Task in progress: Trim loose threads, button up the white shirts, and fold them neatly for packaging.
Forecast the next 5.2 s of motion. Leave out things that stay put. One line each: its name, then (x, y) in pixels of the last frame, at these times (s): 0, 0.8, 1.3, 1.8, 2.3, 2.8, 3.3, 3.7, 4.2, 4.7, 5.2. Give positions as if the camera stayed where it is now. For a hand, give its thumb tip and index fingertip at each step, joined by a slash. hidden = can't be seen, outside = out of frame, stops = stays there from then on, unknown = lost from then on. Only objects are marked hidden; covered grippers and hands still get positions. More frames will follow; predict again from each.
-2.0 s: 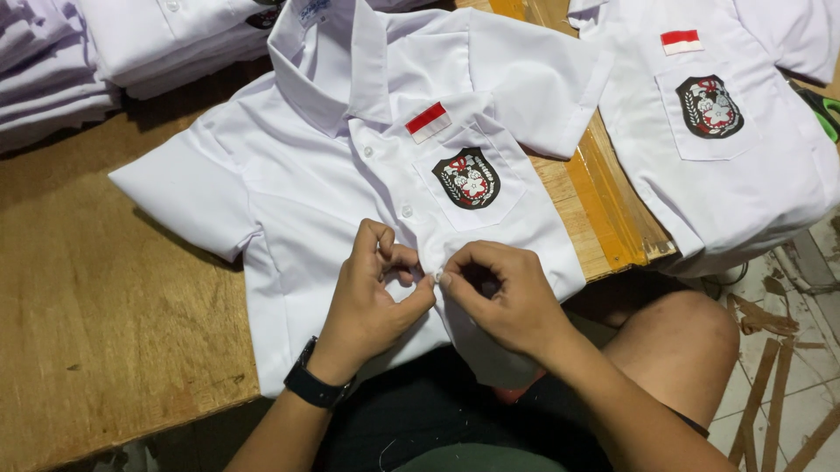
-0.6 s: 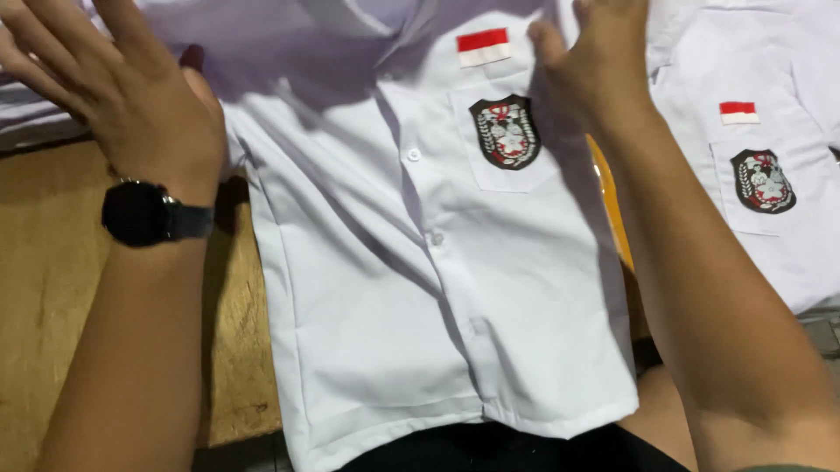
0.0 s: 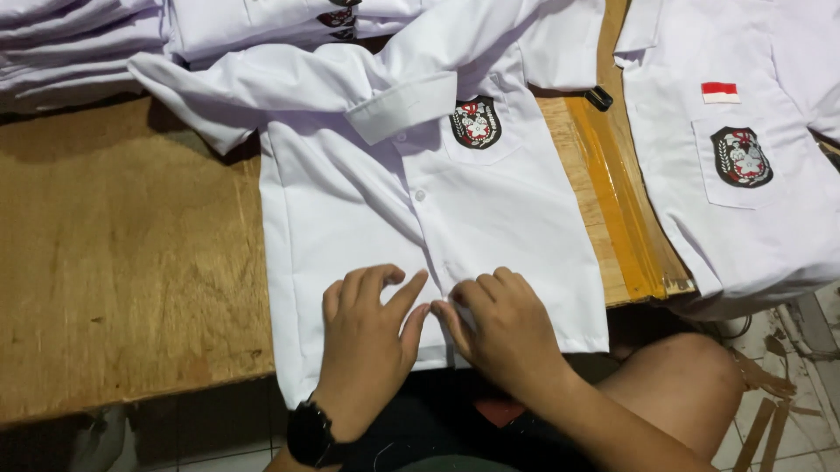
white short-sleeved school shirt: (423, 210) (418, 184) (422, 180) (427, 179) (429, 177) (425, 181) (423, 180) (421, 180) (419, 181) stops
left hand: (423, 306)/(425, 276) (449, 244)/(442, 227) (452, 236)/(450, 234) (439, 243)/(440, 240) (437, 243)/(440, 232) (435, 241)/(429, 230) (435, 238)/(427, 228) (435, 237)/(427, 224) (437, 236)/(454, 219) (433, 230)/(442, 215) (434, 229)/(437, 219)
right hand: (437, 301)/(466, 306) (481, 222)/(481, 227) (466, 219)/(470, 216) (468, 225)/(472, 231) (452, 232)/(456, 238) (454, 229)/(451, 235) (458, 227)/(457, 229) (452, 229)/(451, 232) (448, 240)/(447, 234) (446, 240)/(442, 237) (435, 252)/(431, 246)

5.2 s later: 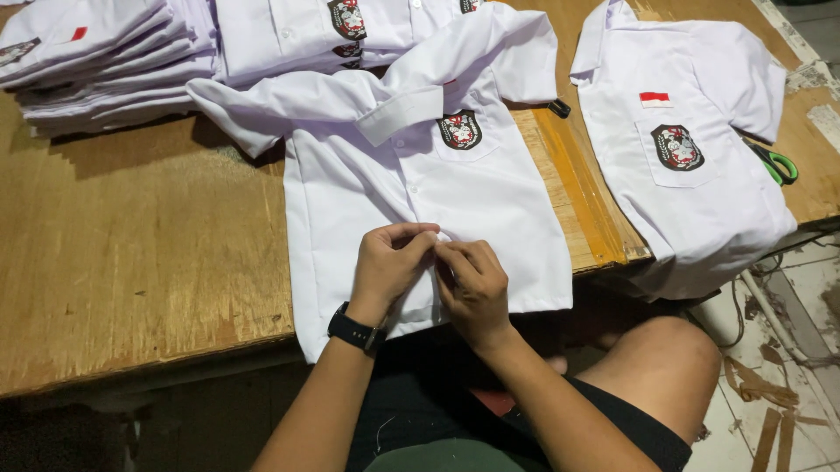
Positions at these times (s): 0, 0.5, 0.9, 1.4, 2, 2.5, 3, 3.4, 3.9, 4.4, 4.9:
right hand: (435, 255)/(432, 249) (435, 255)/(432, 254) (437, 253)/(432, 251) (442, 251)/(436, 246) (446, 245)/(444, 240) (441, 246)/(437, 244) (439, 247)/(448, 241) (447, 240)/(452, 236) (448, 234)/(451, 231) (455, 234)/(457, 243) (459, 230)/(457, 237)

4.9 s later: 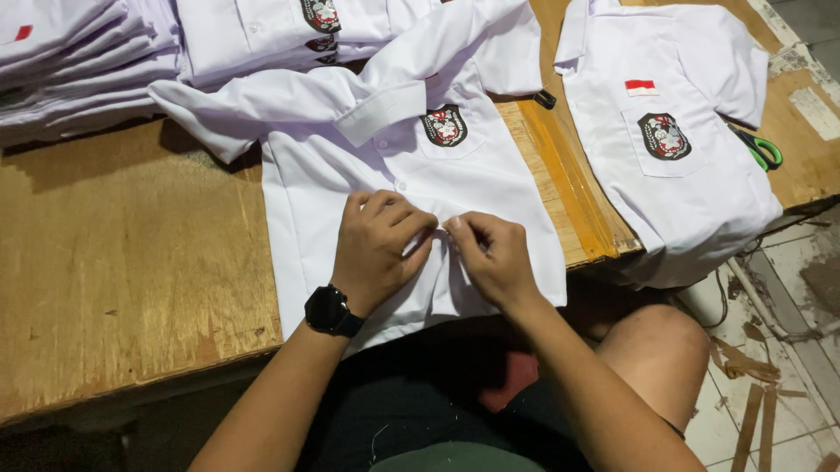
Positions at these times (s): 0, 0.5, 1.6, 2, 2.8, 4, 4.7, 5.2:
white short-sleeved school shirt: (404, 197) (409, 196) (418, 273) (425, 273) (425, 258) (435, 207) (430, 207) (412, 222)
left hand: (433, 229)/(434, 225) (429, 232)/(436, 238) (480, 193)/(524, 174) (492, 195)/(468, 173) (504, 167)/(481, 166) (217, 147)/(211, 157) (194, 196)/(166, 152) (159, 216)/(155, 254)
right hand: (445, 225)/(443, 232) (448, 231)/(454, 242) (600, 342)/(607, 321) (655, 345)/(660, 321) (655, 318)/(635, 309) (604, 137)/(646, 60) (600, 111)/(633, 78) (612, 174)/(632, 191)

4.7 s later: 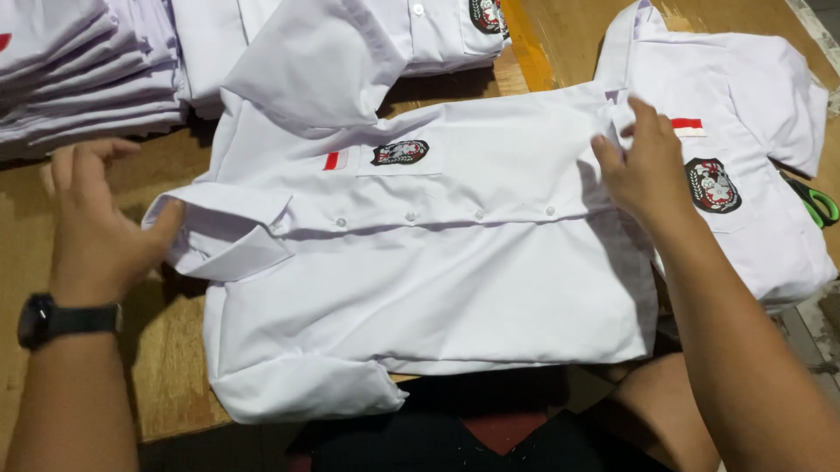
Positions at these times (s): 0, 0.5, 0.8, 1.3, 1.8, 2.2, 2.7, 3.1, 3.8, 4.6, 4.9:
white short-sleeved school shirt: (420, 229) (400, 244) (395, 250) (385, 249) (384, 280) (392, 279) (395, 289) (401, 280) (365, 203) (370, 211) (373, 283)
left hand: (170, 211)/(140, 164) (131, 233)/(128, 269) (236, 366)/(182, 347) (306, 420)/(305, 410) (259, 346)/(224, 311) (384, 264)/(357, 182) (233, 247)/(144, 191) (204, 266)/(210, 250) (88, 155)/(104, 158) (152, 202)/(151, 193) (82, 297)/(95, 264)
right hand: (604, 135)/(641, 102) (612, 202)/(632, 220) (622, 286)/(659, 246) (603, 354)/(630, 301) (618, 326)/(641, 302) (474, 244)/(471, 199) (563, 185)/(594, 150) (572, 182)/(562, 166) (609, 122)/(619, 108) (602, 180)/(585, 162) (628, 204)/(612, 182)

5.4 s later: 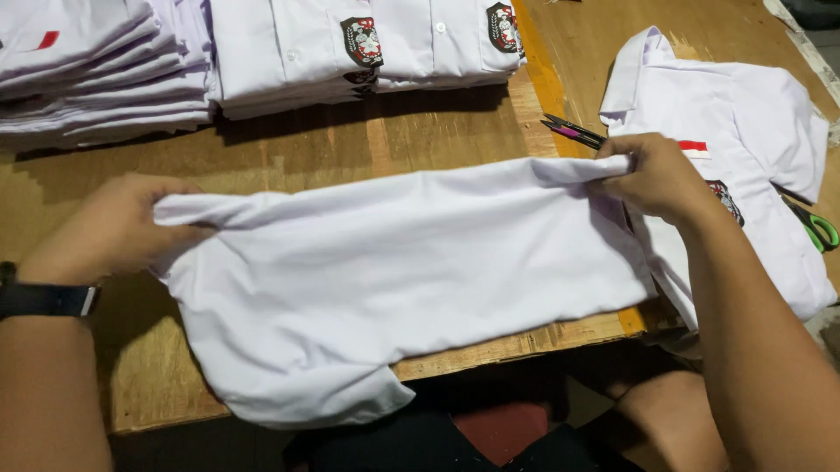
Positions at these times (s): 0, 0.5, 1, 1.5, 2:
white short-sleeved school shirt: (394, 269) (382, 192) (388, 282) (406, 282) (389, 229)
left hand: (200, 234)/(207, 219) (258, 243)/(178, 242) (220, 347)/(165, 360) (265, 233)/(239, 230) (176, 159)/(56, 88)
right hand: (600, 186)/(599, 176) (587, 199)/(610, 182) (636, 296)/(640, 219) (570, 214)/(608, 216) (602, 182)/(644, 130)

